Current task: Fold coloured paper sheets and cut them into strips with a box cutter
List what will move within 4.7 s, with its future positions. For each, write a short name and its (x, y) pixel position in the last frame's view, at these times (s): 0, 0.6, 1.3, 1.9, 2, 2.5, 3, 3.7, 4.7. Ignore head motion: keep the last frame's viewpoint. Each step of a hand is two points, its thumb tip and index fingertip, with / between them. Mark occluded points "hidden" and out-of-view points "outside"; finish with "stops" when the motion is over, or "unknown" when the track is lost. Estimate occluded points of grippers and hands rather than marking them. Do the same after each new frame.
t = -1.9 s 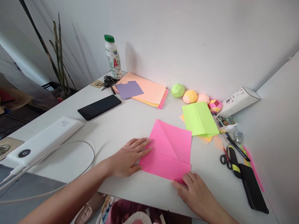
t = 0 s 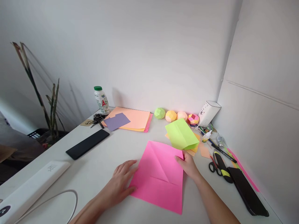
pink paper sheet with diagonal crease: (160, 175) (175, 154) (164, 153) (161, 164) (160, 166) (164, 163) (165, 168) stops
left hand: (133, 182)/(140, 168) (163, 165)/(163, 158) (144, 149)/(150, 150) (144, 157)/(150, 159) (146, 162)/(153, 164) (132, 180)/(139, 154) (143, 170)/(138, 175) (144, 164)/(140, 169) (159, 208)/(163, 180)
right hand: (176, 155)/(175, 151) (186, 155)/(176, 149) (190, 151)/(189, 144) (184, 154)/(190, 144) (171, 172)/(171, 154) (177, 215)/(159, 182) (179, 193)/(169, 180) (164, 171)/(161, 169) (163, 165)/(154, 160)

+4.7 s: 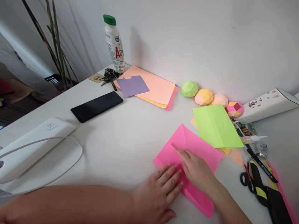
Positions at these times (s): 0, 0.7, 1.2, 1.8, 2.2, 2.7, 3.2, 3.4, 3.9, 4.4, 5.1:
pink paper sheet with diagonal crease: (189, 166) (188, 159) stops
left hand: (178, 217)/(186, 184) (175, 216)/(180, 181) (173, 211)/(180, 184) (171, 199)/(180, 183) (170, 195)/(178, 182) (170, 195)/(178, 182) (171, 198)/(178, 182) (172, 213)/(178, 182) (172, 217)/(178, 181) stops
right hand: (186, 161)/(175, 150) (185, 159)/(170, 151) (185, 158)/(170, 149) (178, 153)/(166, 146) (179, 153)/(166, 146) (177, 152)/(166, 146) (179, 153)/(166, 145) (179, 153)/(167, 145) (174, 151)/(167, 149) (175, 152)/(167, 149) (179, 153)/(166, 144)

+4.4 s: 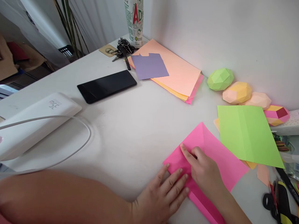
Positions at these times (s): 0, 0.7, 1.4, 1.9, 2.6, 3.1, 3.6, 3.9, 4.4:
pink paper sheet with diagonal crease: (206, 167) (206, 167) (205, 167) (205, 168) (206, 167) (208, 172) (206, 173) stops
left hand: outside/(190, 190) outside/(189, 188) (180, 223)/(181, 177) (182, 223)/(182, 178) (184, 223)/(180, 177) (171, 163)/(164, 170) (170, 165)/(172, 158) (170, 163)/(175, 159) (165, 162)/(175, 159)
right hand: (191, 157)/(181, 150) (196, 159)/(182, 145) (197, 158)/(181, 144) (197, 157)/(182, 144) (193, 156)/(181, 144) (193, 157)/(181, 144) (193, 157)/(182, 146) (198, 166)/(187, 154) (168, 181)/(164, 167)

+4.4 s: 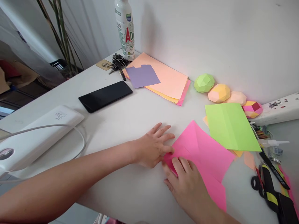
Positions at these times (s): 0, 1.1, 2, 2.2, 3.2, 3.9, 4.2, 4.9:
pink paper sheet with diagonal crease: (199, 163) (191, 156) (184, 163) (183, 162) (181, 160) (185, 163) (185, 164) (183, 163)
left hand: (164, 158)/(172, 154) (160, 209)/(164, 172) (184, 196)/(168, 193) (182, 194)/(169, 191) (178, 196)/(195, 192) stops
right hand: (168, 175)/(163, 163) (225, 201)/(234, 189) (217, 189)/(211, 180) (217, 189)/(209, 179) (215, 191)/(209, 175) (213, 198)/(237, 195) (213, 198)/(233, 192) (212, 197)/(229, 192)

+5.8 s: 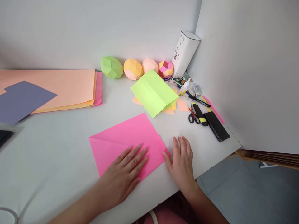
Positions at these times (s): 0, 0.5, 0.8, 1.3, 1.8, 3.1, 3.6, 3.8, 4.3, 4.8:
pink paper sheet with diagonal crease: (129, 149) (129, 149) (129, 150) (128, 148) (128, 148) (129, 150) (130, 150) (130, 150) (130, 150) (134, 144)
left hand: (139, 175)/(151, 158) (139, 175)/(151, 159) (140, 175)/(151, 159) (140, 175)/(151, 158) (140, 175)/(151, 158) (135, 185)/(140, 158) (136, 185)/(140, 157) (135, 186)/(139, 158) (135, 195)/(139, 157) (126, 176)/(133, 161)
right hand: (167, 151)/(173, 138) (163, 157)/(169, 141) (167, 158)/(165, 152) (163, 164)/(161, 163) (170, 160)/(174, 156) (150, 156)/(145, 141) (135, 173)/(136, 150) (157, 158)/(156, 140) (134, 178)/(130, 157) (157, 166)/(146, 164)

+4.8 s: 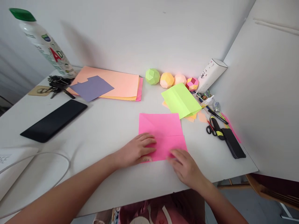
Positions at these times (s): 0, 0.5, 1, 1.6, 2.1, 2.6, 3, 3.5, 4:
pink paper sheet with diagonal crease: (161, 138) (162, 136) (162, 136) (161, 138) (161, 139) (161, 139) (162, 142) (168, 148) (168, 149)
left hand: (152, 160)/(156, 152) (143, 159)/(157, 146) (140, 160)/(157, 145) (141, 160)/(157, 145) (143, 165)/(155, 139) (145, 167)/(156, 143) (143, 165)/(155, 153) (155, 167)/(160, 168) (157, 169)/(165, 162)
right hand: (177, 160)/(168, 156) (157, 163)/(147, 162) (165, 159)/(151, 162) (199, 158)/(187, 157) (173, 167)/(171, 138) (174, 162)/(166, 145) (176, 172)/(166, 161) (176, 152)/(173, 144) (170, 162)/(169, 156)

